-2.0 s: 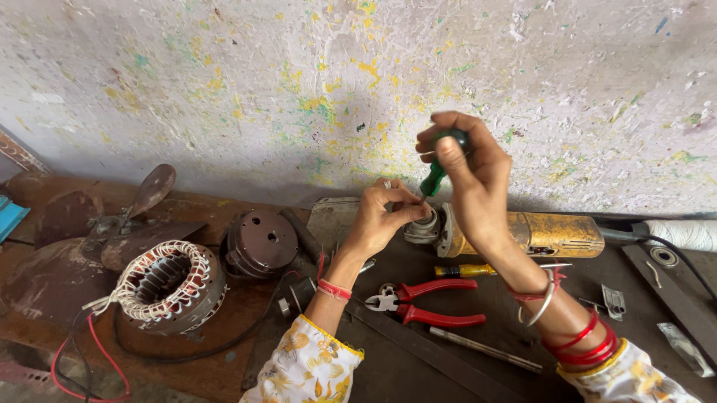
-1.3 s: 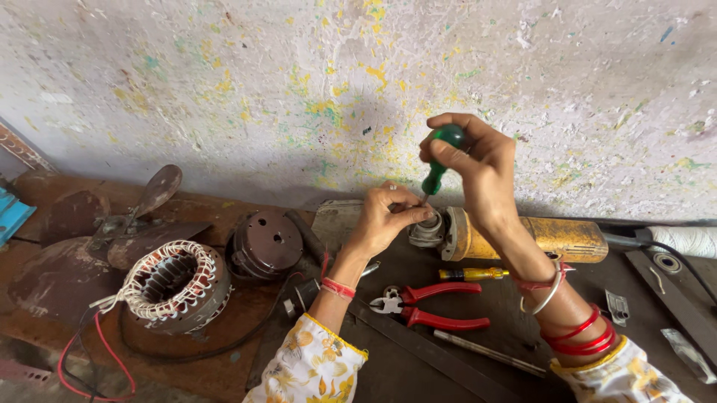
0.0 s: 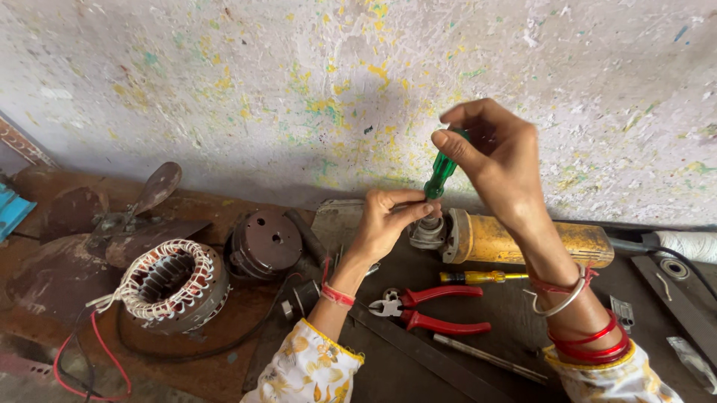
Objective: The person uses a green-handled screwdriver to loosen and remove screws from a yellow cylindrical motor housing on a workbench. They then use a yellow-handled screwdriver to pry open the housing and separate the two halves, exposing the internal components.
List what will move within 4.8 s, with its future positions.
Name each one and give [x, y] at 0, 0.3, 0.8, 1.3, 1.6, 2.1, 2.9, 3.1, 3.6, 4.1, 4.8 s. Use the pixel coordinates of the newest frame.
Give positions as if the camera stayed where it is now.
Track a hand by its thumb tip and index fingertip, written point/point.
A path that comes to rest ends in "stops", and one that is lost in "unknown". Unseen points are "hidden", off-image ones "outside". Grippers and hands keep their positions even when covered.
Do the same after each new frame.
green-handled screwdriver: [441, 175] [435, 175] [429, 172] [428, 173] [428, 169] [426, 167] [431, 171] [373, 194] [376, 200] [498, 135] [437, 165]
left hand: [430, 207]/[437, 203] [429, 208]/[429, 204] [430, 207]/[426, 204] [432, 210]/[425, 207] [427, 209]/[429, 205] [423, 204]/[430, 192] [426, 205]/[430, 195] [423, 208]/[417, 204] [402, 186]/[406, 183] [409, 221]/[409, 212] [411, 225]/[414, 219]
right hand: [434, 137]/[441, 124] [427, 150]/[434, 119] [423, 150]/[426, 116] [422, 150]/[417, 121] [414, 155]/[418, 115] [432, 147]/[426, 97] [422, 147]/[432, 99] [411, 162]/[415, 129] [384, 230]/[373, 181] [505, 107]/[519, 73] [436, 151]/[448, 103]

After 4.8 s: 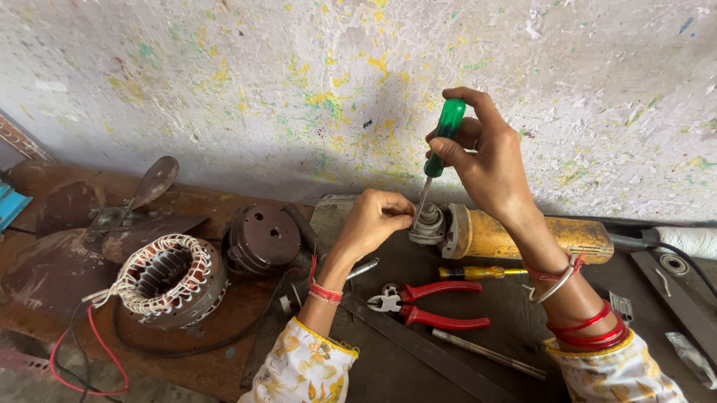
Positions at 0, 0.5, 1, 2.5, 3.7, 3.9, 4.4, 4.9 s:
left hand: [410, 220]/[413, 215] [410, 220]/[413, 214] [409, 219]/[413, 213] [418, 196]/[424, 184] [430, 206]/[433, 201] [429, 201]/[431, 199] [429, 205]/[433, 194] [430, 207]/[425, 198]
right hand: [435, 144]/[448, 95] [431, 145]/[444, 96] [432, 145]/[446, 95] [428, 149]/[432, 90] [406, 151]/[419, 124] [408, 151]/[423, 117] [411, 149]/[428, 133] [409, 161]/[429, 137]

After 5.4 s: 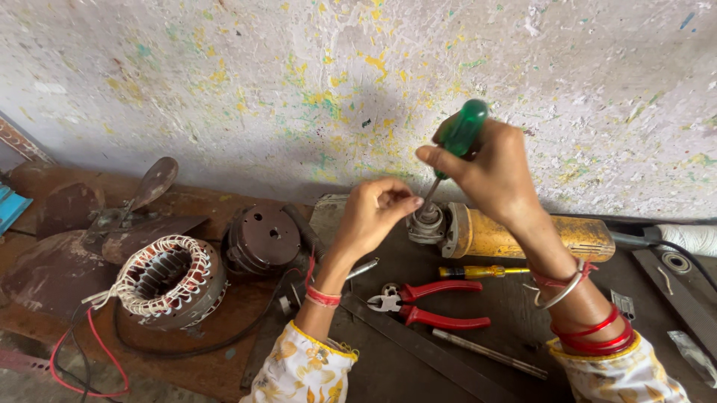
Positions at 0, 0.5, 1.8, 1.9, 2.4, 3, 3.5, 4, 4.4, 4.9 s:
green-handled screwdriver: [448, 157] [471, 145] [479, 142] [475, 146] [469, 150] [470, 149] [470, 148] [467, 143] [469, 141] [469, 135]
left hand: [420, 206]/[410, 202] [413, 230]/[407, 222] [427, 201]/[406, 188] [426, 201]/[409, 192] [426, 202]/[429, 202] [426, 202]/[429, 202] [426, 202]/[424, 196] [460, 171]/[467, 168] [459, 169]/[464, 172] [458, 170]/[464, 172]
right hand: [423, 152]/[439, 147] [444, 136]/[464, 132] [457, 127]/[489, 118] [456, 129]/[486, 118] [449, 136]/[479, 133] [450, 134]/[480, 131] [449, 137]/[482, 114] [474, 102]/[475, 85] [472, 100]/[472, 79] [478, 95]/[467, 83]

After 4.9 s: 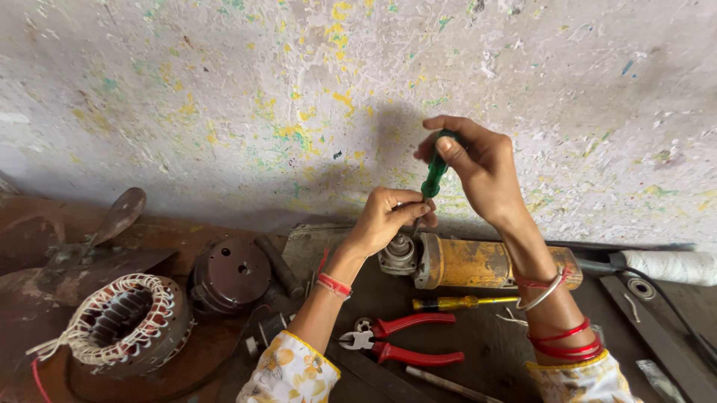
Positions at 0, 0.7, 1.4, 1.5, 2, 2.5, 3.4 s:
green-handled screwdriver: [434, 178] [428, 178] [422, 175] [425, 179] [406, 194] [429, 185] [433, 183]
left hand: [428, 208]/[434, 209] [426, 208]/[430, 212] [424, 207]/[425, 207] [425, 209]/[426, 209] [420, 214]/[420, 210] [429, 214]/[425, 214] [438, 220]/[425, 217]
right hand: [439, 141]/[429, 129] [453, 112]/[433, 140] [414, 144]/[415, 124] [417, 140]/[417, 135] [396, 119]/[404, 163] [413, 151]/[422, 128] [412, 160]/[418, 125]

